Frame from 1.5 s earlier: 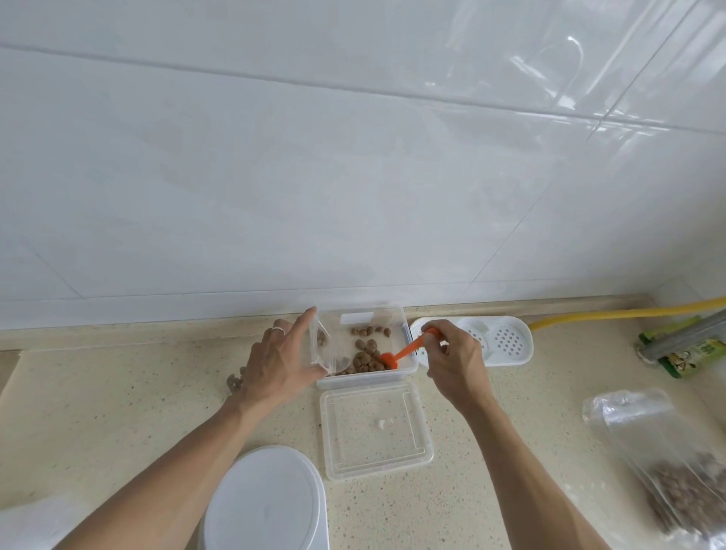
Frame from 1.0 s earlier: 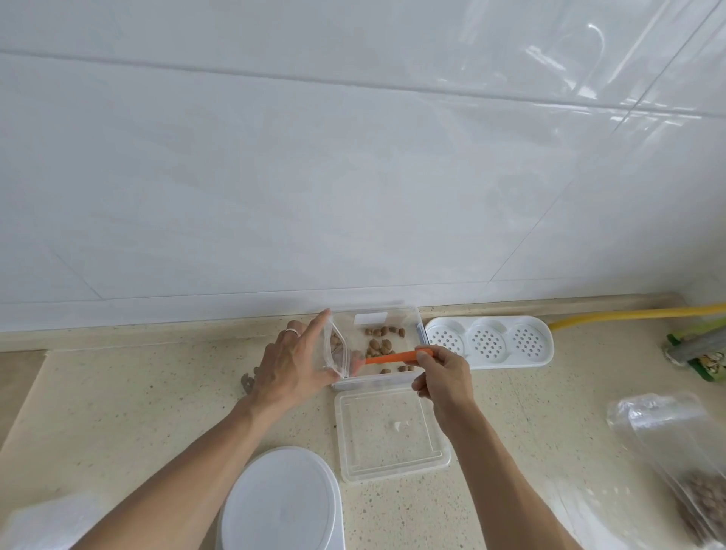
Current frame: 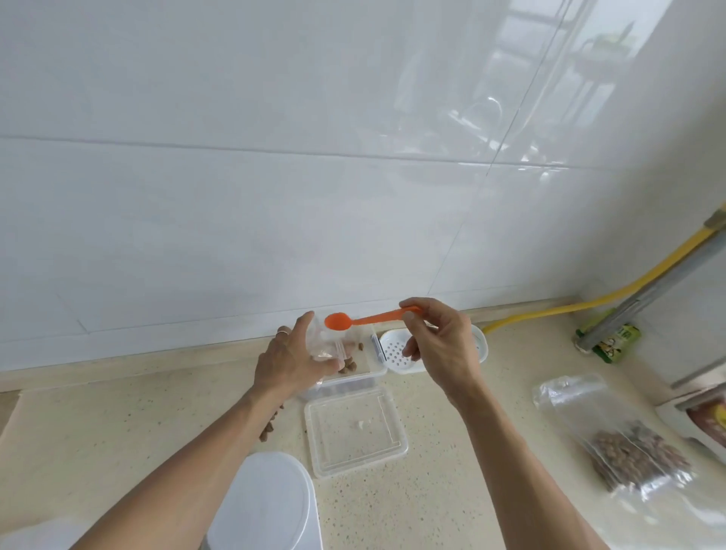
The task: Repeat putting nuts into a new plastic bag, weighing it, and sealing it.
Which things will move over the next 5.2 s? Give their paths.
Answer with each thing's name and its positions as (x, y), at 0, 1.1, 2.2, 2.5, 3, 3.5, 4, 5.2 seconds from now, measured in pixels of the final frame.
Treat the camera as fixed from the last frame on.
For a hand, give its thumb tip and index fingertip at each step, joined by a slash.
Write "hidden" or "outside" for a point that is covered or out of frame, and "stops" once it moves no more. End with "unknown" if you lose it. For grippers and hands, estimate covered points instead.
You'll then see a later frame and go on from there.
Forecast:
orange plastic spoon: (374, 319) outside outside stops
clear zip bag with nuts: (320, 347) (382, 479) (323, 469) (289, 468) (253, 505) (240, 512) (240, 512) (302, 467)
left hand: (342, 359)/(311, 311) (409, 517)/(390, 420) (322, 441)/(315, 457) (264, 462)/(280, 449) (252, 471)/(253, 445) outside/(202, 493) outside/(201, 491) (331, 400)/(323, 411)
right hand: (408, 314)/(399, 309) outside (382, 407)/(386, 410) (363, 439)/(359, 446) (357, 468)/(372, 452) (282, 478)/(299, 427) (283, 479)/(300, 428) (353, 464)/(353, 460)

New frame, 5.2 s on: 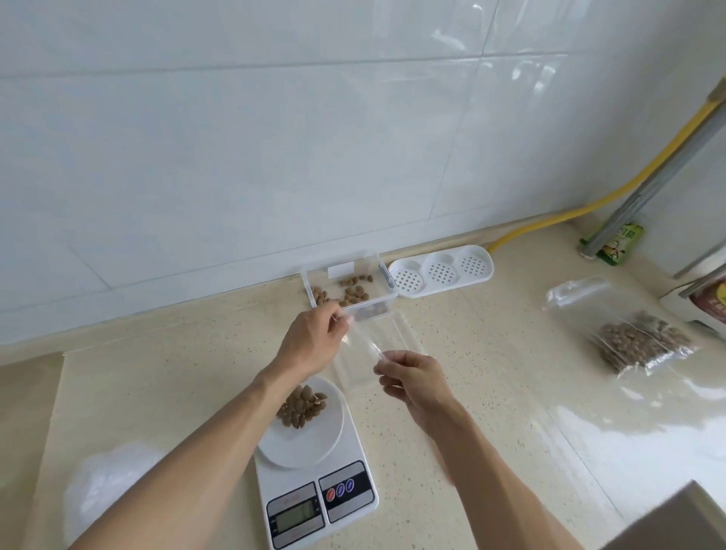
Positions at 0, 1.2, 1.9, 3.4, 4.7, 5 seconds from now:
clear zip bag with nuts: (331, 376) (365, 336) (441, 326) (589, 328) (584, 316) (584, 316)
clear plastic container lid: (383, 344) (383, 344) (383, 344) hidden (400, 341) (430, 319)
left hand: (348, 315)/(342, 327) (376, 277)/(371, 294) (450, 277)/(447, 291) (586, 287)/(563, 277) (370, 334)/(335, 346) (397, 304)/(370, 319)
right hand: (377, 367)/(377, 365) (402, 298)/(405, 310) (494, 286)/(488, 302) (641, 314)/(650, 314) (411, 330)/(431, 332) (440, 296)/(445, 304)

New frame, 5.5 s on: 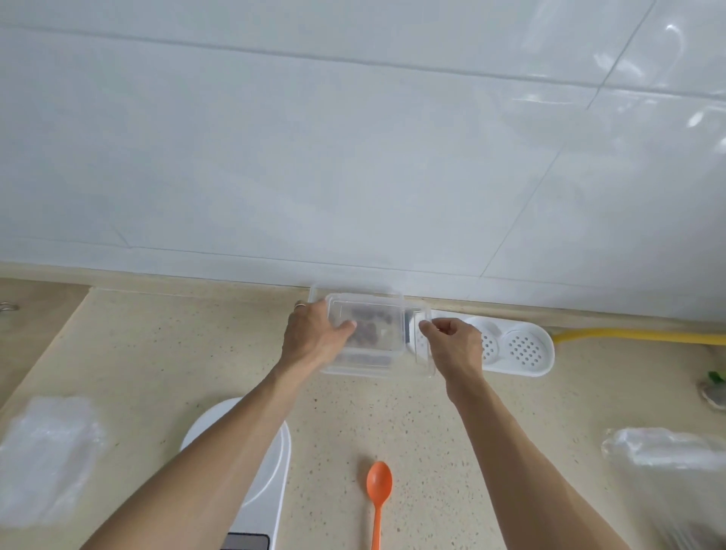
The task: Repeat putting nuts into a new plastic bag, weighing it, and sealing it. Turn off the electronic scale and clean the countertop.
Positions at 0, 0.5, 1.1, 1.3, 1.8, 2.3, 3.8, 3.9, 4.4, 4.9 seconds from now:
orange plastic spoon: (377, 522) (377, 522) (377, 522) (377, 522) (377, 522) (377, 522) (482, 346) stops
clear plastic container lid: (377, 335) (357, 322) (356, 320) (357, 320) (356, 318) stops
left hand: (357, 318)/(337, 300) (334, 310)/(314, 295) (368, 328)/(361, 298) (369, 328)/(360, 297) (371, 328)/(361, 298) (366, 454)/(367, 417) (477, 328)/(458, 340) (472, 327)/(454, 338) (471, 326)/(456, 324) (350, 367)/(345, 347)
right hand: (425, 321)/(426, 326) (396, 315)/(394, 307) (399, 313)/(413, 324) (400, 322)/(400, 330) (397, 326)/(398, 334) (398, 446)/(403, 459) (501, 346)/(495, 347) (496, 346)/(491, 347) (507, 352)/(500, 353) (389, 341)/(402, 334)

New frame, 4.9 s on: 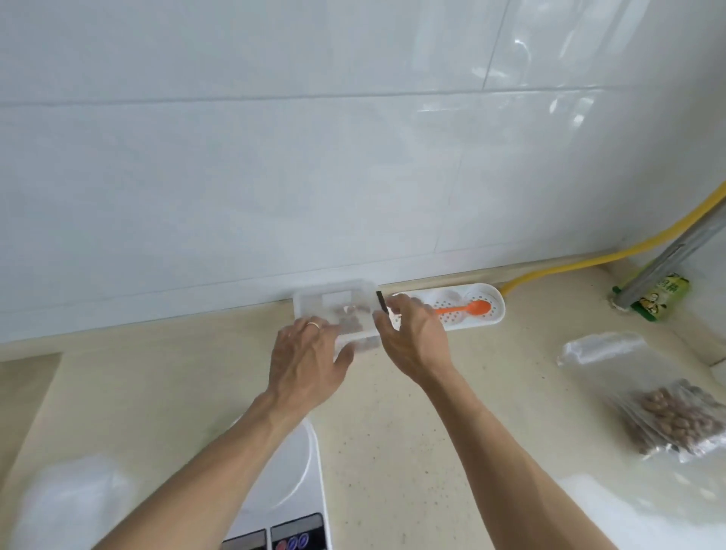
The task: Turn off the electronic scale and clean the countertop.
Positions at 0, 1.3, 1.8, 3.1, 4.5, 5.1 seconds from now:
bunch of empty plastic bags: (74, 501) outside outside hidden hidden hidden
left hand: (351, 344)/(341, 332) (113, 538)/(110, 542) outside unknown
right hand: (378, 311)/(386, 307) outside/(142, 509) outside unknown

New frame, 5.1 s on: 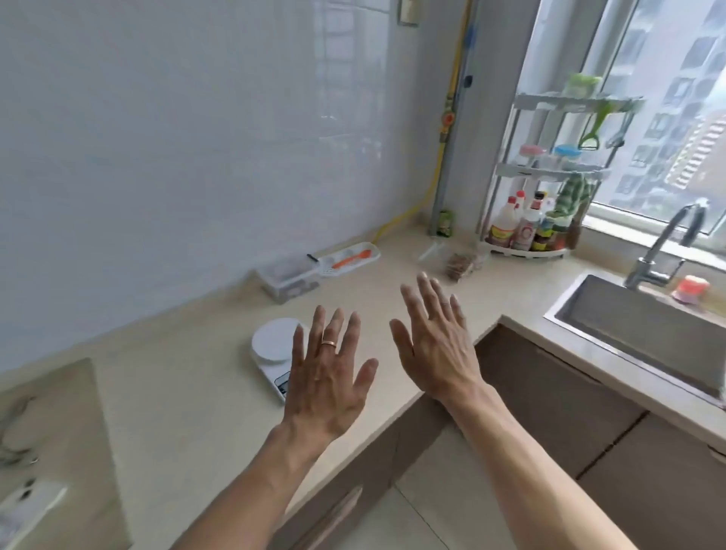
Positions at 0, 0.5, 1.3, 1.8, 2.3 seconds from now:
white digital kitchen scale: (278, 355) (278, 355) (278, 355) (288, 359) (263, 333)
left hand: (372, 356)/(353, 318) (312, 372)/(288, 351) (308, 391)/(282, 372) (297, 389)/(265, 370) (265, 356)/(238, 339)
right hand: (395, 319)/(404, 284) (323, 341)/(323, 322) (315, 376)/(307, 367) (317, 372)/(319, 339) (285, 342)/(291, 314)

